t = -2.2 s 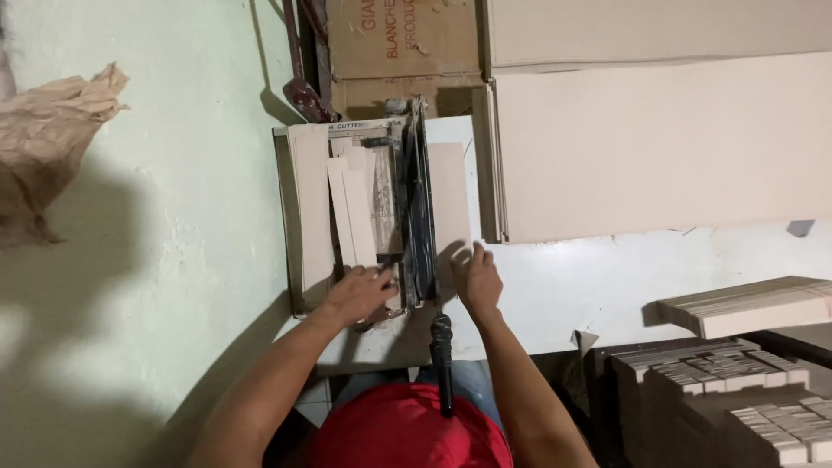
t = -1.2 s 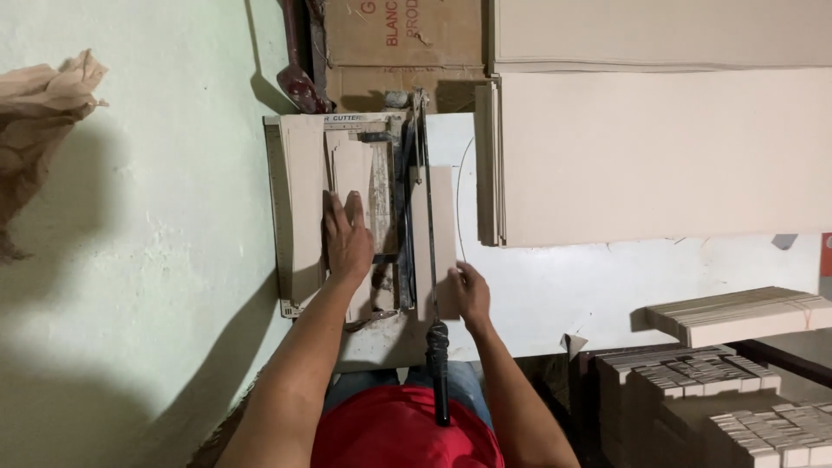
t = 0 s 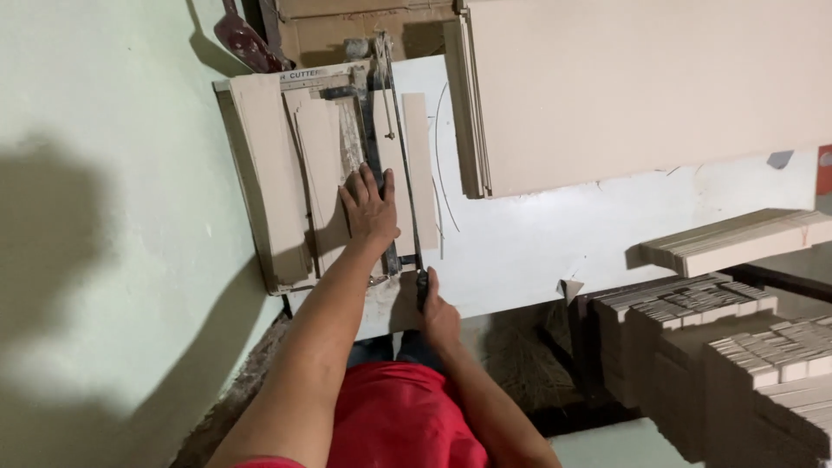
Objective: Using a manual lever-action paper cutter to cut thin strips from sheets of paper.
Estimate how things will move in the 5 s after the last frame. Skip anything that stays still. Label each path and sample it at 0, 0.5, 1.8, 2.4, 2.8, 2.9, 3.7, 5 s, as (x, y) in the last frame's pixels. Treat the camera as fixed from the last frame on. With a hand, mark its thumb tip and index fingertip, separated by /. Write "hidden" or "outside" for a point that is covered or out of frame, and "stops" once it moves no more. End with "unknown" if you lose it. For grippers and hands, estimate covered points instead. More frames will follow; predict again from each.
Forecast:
paper cutter lever with black handle: (421, 277) (430, 299) (430, 299) (430, 299) (430, 299) (430, 299) (433, 302) (430, 295)
narrow beige paper piece: (419, 172) (419, 172) (398, 175) (396, 171) (398, 171) (397, 170) (398, 173) (332, 189)
thin beige paper strip: (393, 162) (396, 178) (335, 180) (335, 180) (335, 180) (335, 180) (335, 180) hidden
left hand: (395, 233)/(388, 175) (423, 244)/(404, 256) (353, 273)/(356, 268) (397, 227)/(393, 179) (395, 229)/(384, 179) (391, 228)/(384, 177) (421, 216)/(407, 184) (348, 212)/(349, 184)
right hand: (422, 310)/(434, 271) (439, 257)/(443, 251) (420, 222)/(420, 218) (418, 213)/(411, 205) (436, 264)/(435, 246) (428, 294)/(439, 261) (418, 343)/(445, 289) (511, 347)/(519, 329)

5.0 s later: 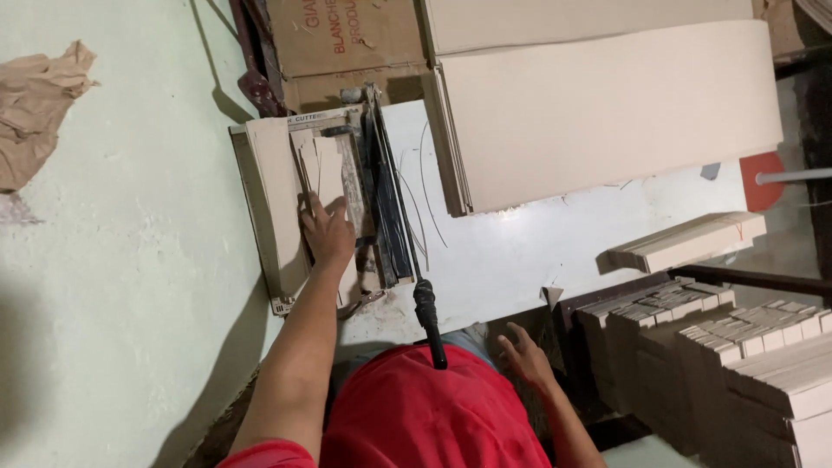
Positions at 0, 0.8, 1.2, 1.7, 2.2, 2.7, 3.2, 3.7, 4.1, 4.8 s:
large beige paper sheet: (614, 114) (614, 114) (614, 114) (614, 114) (627, 112) (631, 108) (634, 109) (639, 103) (659, 106) (622, 169)
left hand: (346, 225)/(346, 200) (331, 232)/(332, 188) (411, 201)/(394, 168) (495, 211)/(467, 203) (498, 202)/(496, 204) (499, 203)/(485, 195) (512, 196)/(487, 185) (507, 178)/(488, 172) (552, 194)/(548, 182) (374, 319)/(369, 305)
right hand: (501, 338)/(507, 325) (501, 391)/(508, 382) (517, 321)/(522, 312) (557, 299)/(556, 291) (559, 265)/(554, 260) (558, 197)/(559, 203) (557, 194)/(557, 200) (551, 188)/(550, 193) (589, 178)/(577, 200) (538, 251)/(540, 265)

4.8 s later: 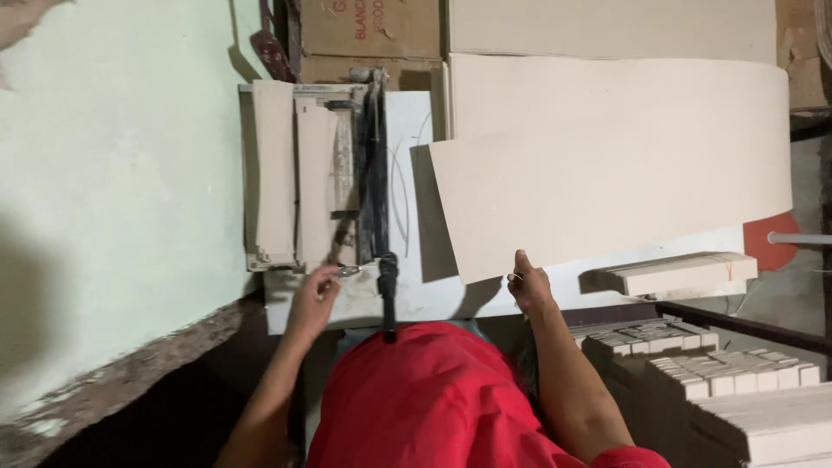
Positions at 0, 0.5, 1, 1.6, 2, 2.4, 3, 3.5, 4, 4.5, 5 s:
large beige paper sheet: (618, 186) (585, 193) (563, 185) (587, 193) (592, 188) (587, 200) (561, 180) (542, 155) (539, 151) (537, 148) (530, 142)
left hand: (338, 280)/(338, 267) (304, 318)/(307, 307) (282, 339)/(282, 332) (294, 323)/(292, 315) (295, 314)/(294, 307) (307, 307)/(305, 299) (338, 266)/(339, 257) (369, 211)/(368, 176) (369, 224)/(368, 175) (363, 224)/(367, 178) (354, 222)/(369, 174)
right hand: (519, 250)/(520, 266) (459, 262)/(454, 267) (377, 285)/(390, 252) (451, 268)/(457, 272) (502, 240)/(507, 249) (489, 257)/(494, 269) (450, 241)/(455, 249) (447, 231)/(445, 238) (448, 230)/(444, 236) (420, 240)/(424, 256) (378, 302)/(396, 264)

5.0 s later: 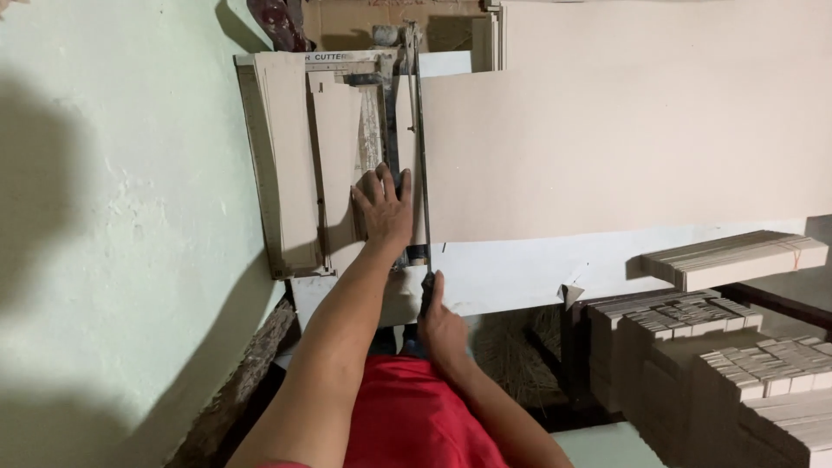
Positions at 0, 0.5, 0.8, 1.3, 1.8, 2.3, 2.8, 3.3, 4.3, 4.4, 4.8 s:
paper cutter lever with black handle: (429, 281) (445, 302) (441, 291) (441, 291) (441, 291) (441, 291) (433, 283) (440, 291) stops
large beige paper sheet: (624, 149) (647, 167) (647, 167) (672, 168) (649, 168) (644, 159) (634, 156) (641, 161) (619, 163) (615, 160) (614, 157)
thin beige paper strip: (411, 156) (413, 174) (374, 207) (340, 180) (338, 171) (338, 171) (338, 171) (338, 171) hidden hidden hidden
thin beige paper strip: hidden hidden hidden hidden hidden hidden (410, 154) (411, 167) (343, 183) (338, 173) (338, 173)
left hand: (392, 229)/(407, 171) (403, 190)/(412, 195) (403, 263)/(392, 275) (349, 238)/(358, 224) (387, 235)/(392, 211) (407, 228)/(401, 175) (404, 228)/(403, 176) (409, 237)/(420, 217) (373, 232)/(377, 216) (389, 225)/(396, 199) (413, 225)/(405, 168)
right hand: (425, 317)/(443, 275) (440, 324)/(458, 275) (468, 284)/(464, 269) (531, 227)/(530, 237) (498, 234)/(494, 239) (486, 232)/(486, 246) (422, 319)/(441, 273) (432, 313)/(455, 266) (497, 238)/(497, 244) (496, 235)/(495, 242) (469, 253)/(468, 264)

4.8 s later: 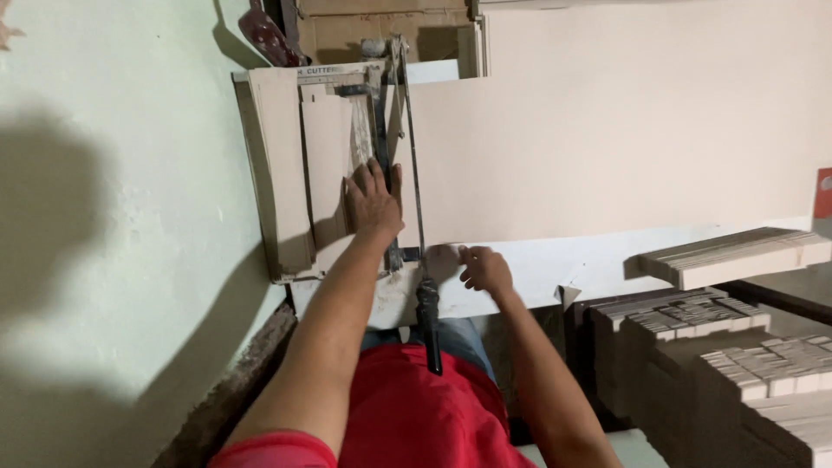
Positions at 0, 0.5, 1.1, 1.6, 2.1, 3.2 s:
paper cutter lever with black handle: (428, 292) (418, 274) (427, 291) stops
thin beige paper strip: hidden (399, 162) (359, 188) (331, 181) (331, 181) hidden
left hand: (402, 226)/(393, 172) (395, 226)/(394, 169) (382, 260)/(379, 258) (377, 229)/(375, 210) (400, 229)/(380, 194) (371, 248)/(367, 251)
right hand: (457, 253)/(457, 264) (421, 307)/(429, 268) (494, 241)/(502, 249) (483, 245)/(485, 253) (446, 255)/(449, 255) (512, 237)/(518, 246)

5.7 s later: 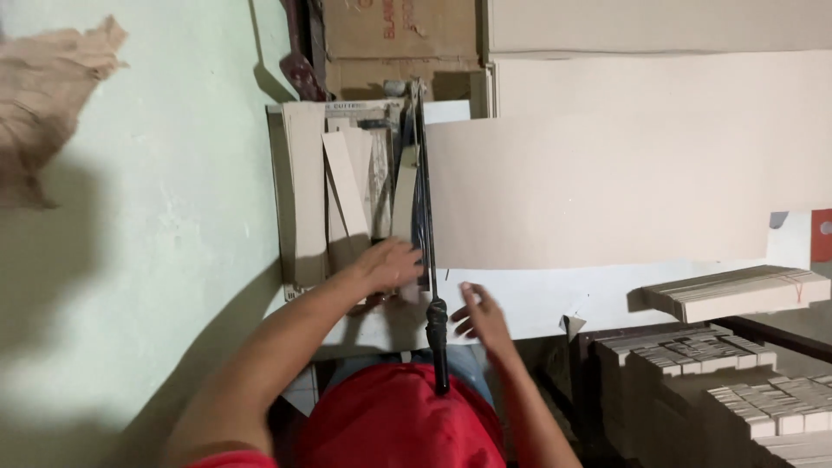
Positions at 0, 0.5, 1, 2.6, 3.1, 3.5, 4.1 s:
thin beige paper strip: (403, 214) (348, 205) (354, 200) (350, 206) (350, 206) (350, 206) hidden
thin beige paper strip: hidden hidden hidden (412, 217) (411, 217) (399, 220) (346, 210)
left hand: (402, 241)/(410, 239) (366, 255)/(364, 234) (377, 234)/(372, 204) (397, 257)/(408, 252) (399, 254)/(416, 250) (388, 230)/(390, 235) (374, 231)/(373, 205)
right hand: (463, 286)/(461, 286) (529, 258)/(526, 268) (494, 265)/(491, 274) (426, 318)/(435, 298) (450, 302)/(445, 292) (446, 304)/(448, 296) (511, 271)/(515, 275)

